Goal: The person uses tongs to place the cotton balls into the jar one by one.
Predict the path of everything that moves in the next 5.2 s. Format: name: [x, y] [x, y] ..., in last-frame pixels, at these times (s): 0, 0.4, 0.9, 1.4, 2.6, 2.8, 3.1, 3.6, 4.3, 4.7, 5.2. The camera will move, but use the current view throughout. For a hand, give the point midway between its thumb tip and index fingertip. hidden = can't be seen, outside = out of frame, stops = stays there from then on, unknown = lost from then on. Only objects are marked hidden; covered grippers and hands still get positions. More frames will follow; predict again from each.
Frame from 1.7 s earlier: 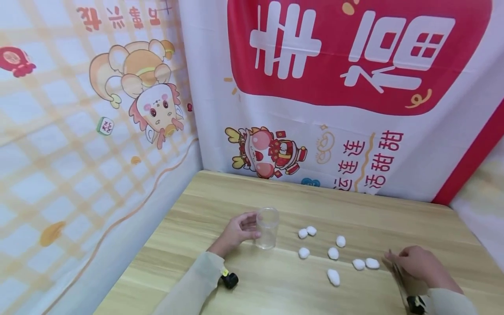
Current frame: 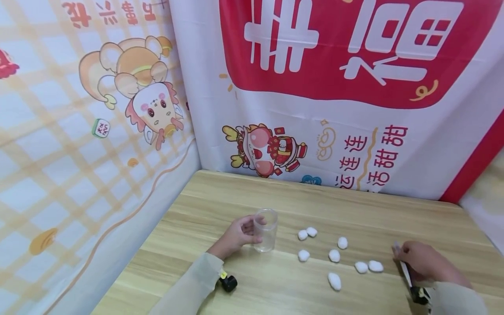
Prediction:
metal tweezers: [405, 270] [405, 259] [405, 254] [406, 243] [406, 222] [403, 222] [402, 221] [390, 221] [376, 221] [372, 221] [365, 221]
right hand: [391, 257] [390, 247] [392, 243] [394, 231] [402, 215] [401, 214] [400, 215] [388, 214] [373, 213] [369, 213] [363, 214]

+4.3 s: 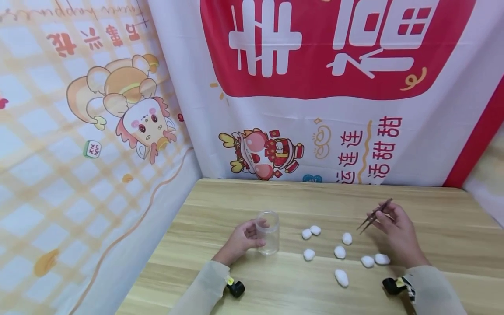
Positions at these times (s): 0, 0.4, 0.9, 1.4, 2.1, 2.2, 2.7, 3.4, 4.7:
metal tweezers: [376, 215] [371, 215] [364, 216] [361, 219] stops
right hand: [372, 208] [368, 208] [362, 209] [358, 211] [357, 215] [358, 215] [360, 215] [360, 213] [355, 214]

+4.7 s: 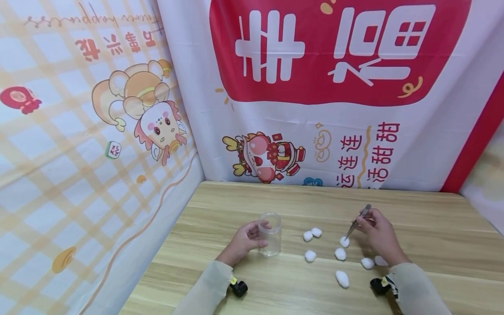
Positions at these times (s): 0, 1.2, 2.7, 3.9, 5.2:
metal tweezers: [358, 221] [363, 215] [349, 200] [332, 189] [308, 189]
white cotton ball: [344, 242] [345, 235] [329, 218] [311, 208] [288, 209]
right hand: [354, 214] [363, 210] [348, 194] [331, 181] [307, 183]

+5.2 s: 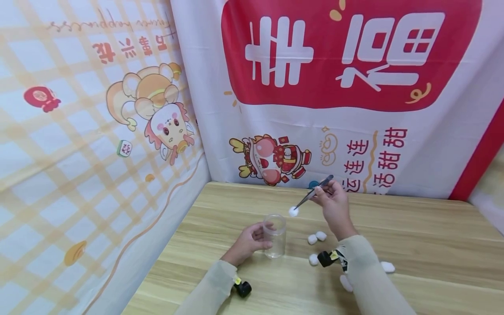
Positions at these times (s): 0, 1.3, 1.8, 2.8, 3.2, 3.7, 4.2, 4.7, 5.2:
metal tweezers: [314, 192] [298, 199] [297, 201] [313, 199] [319, 199] [327, 201] [330, 202] [331, 203] [332, 206]
white cotton ball: [294, 211] [280, 219] [279, 221] [283, 241] stops
right hand: [313, 185] [300, 192] [298, 194] [313, 193] [319, 191] [328, 192] [331, 194] [331, 195] [332, 198]

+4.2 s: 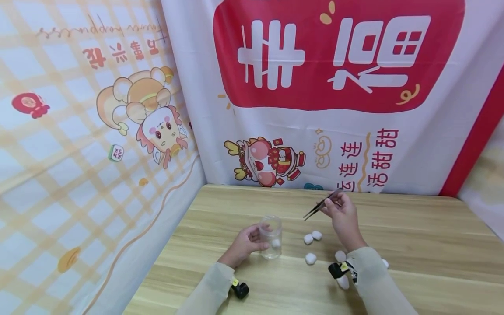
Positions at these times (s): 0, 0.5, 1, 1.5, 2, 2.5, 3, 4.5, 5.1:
metal tweezers: [322, 204] [323, 205] [324, 208] [325, 210] [325, 212] [323, 214] [322, 216] stops
right hand: [323, 196] [323, 197] [324, 200] [324, 203] [323, 205] [320, 208] [319, 209] stops

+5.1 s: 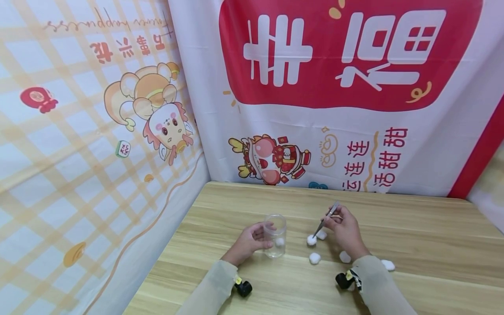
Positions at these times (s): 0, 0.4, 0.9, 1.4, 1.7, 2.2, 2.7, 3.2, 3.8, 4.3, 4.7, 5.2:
metal tweezers: [326, 220] [326, 218] [326, 215] [326, 211] [325, 209] [324, 205] [322, 199] [319, 195] [316, 193] [312, 194] [309, 195] [305, 196]
white cotton ball: [312, 240] [312, 238] [312, 235] [311, 231] [310, 229] [309, 224] [305, 219] [303, 214] [298, 213] [294, 214] [290, 216] [286, 215]
right hand: [323, 212] [324, 210] [324, 207] [324, 203] [323, 201] [323, 197] [320, 193] [318, 188] [313, 186] [310, 188] [306, 189] [303, 189]

